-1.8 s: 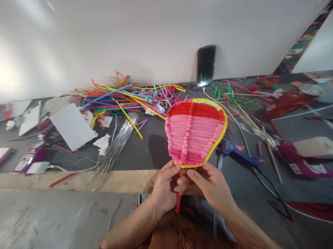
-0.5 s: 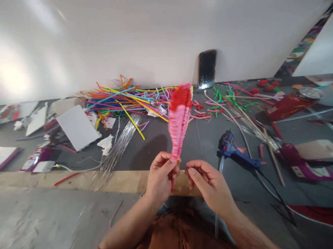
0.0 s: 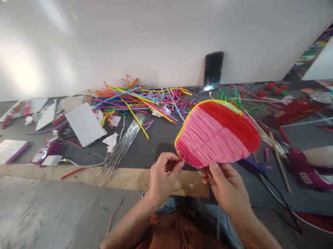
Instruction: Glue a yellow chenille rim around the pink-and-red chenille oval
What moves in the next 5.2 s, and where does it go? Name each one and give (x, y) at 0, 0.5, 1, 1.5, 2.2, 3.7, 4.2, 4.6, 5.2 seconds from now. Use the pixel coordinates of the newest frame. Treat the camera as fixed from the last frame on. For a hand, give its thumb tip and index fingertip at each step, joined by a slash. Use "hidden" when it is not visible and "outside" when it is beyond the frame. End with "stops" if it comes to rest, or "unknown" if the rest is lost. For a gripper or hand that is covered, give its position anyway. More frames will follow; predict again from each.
pink-and-red chenille oval fan with handle: (217, 135) (198, 123) (199, 130) (199, 129) (198, 129) (190, 127) (174, 127) (177, 137) (191, 149)
left hand: (182, 164)/(178, 161) (178, 154)/(176, 156) (185, 160)/(184, 162) (184, 159)/(183, 161) (184, 159)/(183, 163) (183, 158)/(177, 160) (163, 151)/(158, 154) (158, 154)/(154, 157) (166, 162)/(161, 165)
right hand: (210, 164)/(208, 165) (195, 166)/(192, 166) (188, 164)/(187, 162) (188, 164)/(186, 163) (189, 162)/(188, 162) (196, 156)/(196, 159) (216, 165)/(216, 167) unknown

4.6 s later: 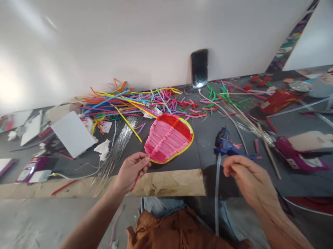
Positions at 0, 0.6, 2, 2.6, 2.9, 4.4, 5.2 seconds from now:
pink-and-red chenille oval fan with handle: (169, 138) (184, 149) (188, 155) (181, 137) (178, 136) (177, 131) (173, 127)
left hand: (151, 158)/(148, 161) (160, 165)/(156, 168) (161, 169)/(157, 173) (163, 162)/(160, 165) (163, 161)/(160, 165) (171, 158)/(169, 164) (172, 158)/(170, 161)

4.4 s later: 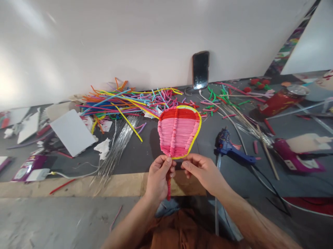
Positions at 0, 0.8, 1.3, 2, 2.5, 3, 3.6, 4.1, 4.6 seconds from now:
pink-and-red chenille oval fan with handle: (178, 131) (175, 127) (179, 129) (191, 133) (189, 134) (187, 137) (184, 141) (177, 159) (164, 166)
blue hot glue gun: (232, 149) (232, 149) (232, 149) (232, 149) (232, 149) (232, 149) (232, 149) (232, 149) (223, 143)
left hand: (173, 158)/(170, 163) (174, 157)/(171, 161) (175, 163)/(179, 163) (168, 157)/(171, 157) (160, 155)/(163, 145) (166, 150)/(166, 151) (163, 145)/(162, 148) (166, 149)/(167, 134) (171, 146)/(174, 148)
right hand: (182, 162)/(181, 164) (190, 158)/(186, 153) (193, 160)/(188, 156) (194, 155)/(193, 156) (191, 157)/(192, 159) (187, 160)/(188, 161) (184, 163)/(185, 166) (176, 178)/(167, 175) (222, 157)/(218, 147)

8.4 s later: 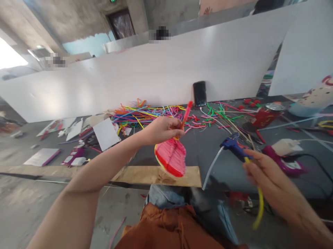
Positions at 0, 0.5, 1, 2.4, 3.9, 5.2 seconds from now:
pink-and-red chenille oval fan with handle: (171, 156) (187, 175) (186, 145) (178, 159) stops
yellow chenille stem: (260, 197) (196, 150) (219, 155) (194, 170) (200, 174) (194, 143)
left hand: (184, 134)/(179, 136) (189, 142)/(185, 145) (182, 119)/(180, 123) (171, 177)/(173, 178) (170, 174)/(173, 178) (177, 146)/(178, 138)
right hand: (250, 161)/(244, 154) (199, 152)/(198, 155) (207, 132)/(205, 134) (177, 177)/(176, 178) (178, 176)/(178, 178) (184, 144)/(183, 146)

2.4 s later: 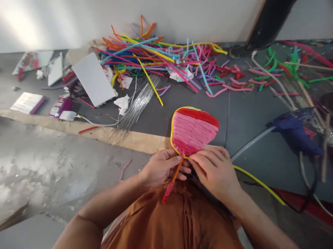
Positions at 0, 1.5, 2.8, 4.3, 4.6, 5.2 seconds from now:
pink-and-red chenille oval fan with handle: (193, 131) (194, 130) (208, 144) (253, 163) (259, 163) (259, 158)
yellow chenille stem: (240, 170) (246, 178) (275, 130) outside outside outside
left hand: (185, 157)/(187, 158) (186, 156)/(187, 159) (236, 131)/(237, 108) (261, 159)/(256, 158) (255, 152)/(258, 152) (258, 146)/(261, 150)
right hand: (193, 159)/(191, 160) (197, 160)/(195, 162) (243, 125)/(228, 124) (281, 145)/(261, 155) (275, 149)/(261, 157) (286, 143)/(266, 148)

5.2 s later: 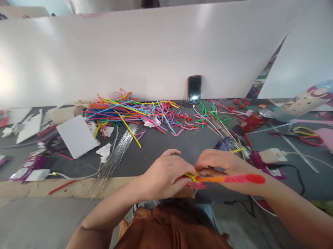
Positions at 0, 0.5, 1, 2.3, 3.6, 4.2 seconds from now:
pink-and-red chenille oval fan with handle: (194, 184) (192, 182) (193, 182) (188, 179) (168, 160) (172, 158)
yellow chenille stem: (234, 151) (233, 151) (237, 153) (244, 167) (208, 174) (207, 182)
left hand: (191, 177)/(194, 178) (190, 181)/(194, 177) (194, 178)/(194, 175) (191, 177)/(196, 162) (171, 178)/(178, 181) (170, 175)/(173, 180)
right hand: (203, 172)/(197, 177) (203, 174)/(199, 177) (204, 171)/(199, 175) (202, 173)/(198, 176) (180, 184)/(174, 184) (183, 182)/(177, 182)

